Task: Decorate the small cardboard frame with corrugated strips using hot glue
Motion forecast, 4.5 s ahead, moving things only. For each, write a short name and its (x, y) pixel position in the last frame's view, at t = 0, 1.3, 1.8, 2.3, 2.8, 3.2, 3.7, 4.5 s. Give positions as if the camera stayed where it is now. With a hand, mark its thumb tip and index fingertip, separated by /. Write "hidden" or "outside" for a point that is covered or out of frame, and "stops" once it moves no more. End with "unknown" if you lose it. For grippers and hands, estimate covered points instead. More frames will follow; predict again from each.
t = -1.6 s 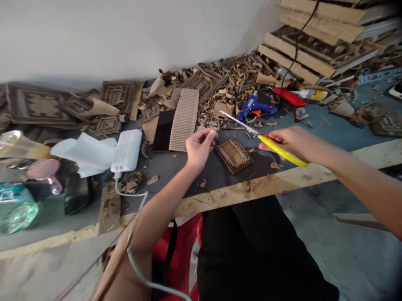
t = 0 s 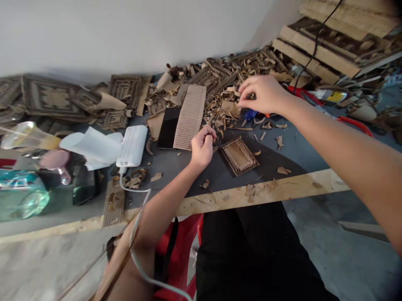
left hand: (210, 137)/(215, 140) (235, 163)/(223, 136) (236, 162)/(223, 138) stops
right hand: (234, 103)/(239, 106) (255, 118)/(252, 104) (255, 117)/(251, 110) (260, 114)/(250, 111) (264, 112)/(254, 108) (255, 117)/(248, 109) (257, 116)/(247, 112) (261, 113)/(253, 113)

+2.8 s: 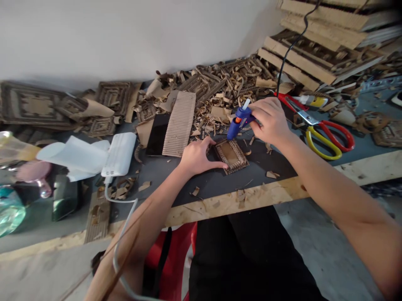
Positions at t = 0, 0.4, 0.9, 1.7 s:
right hand: (252, 117)/(242, 114) (243, 122)/(236, 115) (245, 121)/(235, 117) (249, 118)/(242, 118)

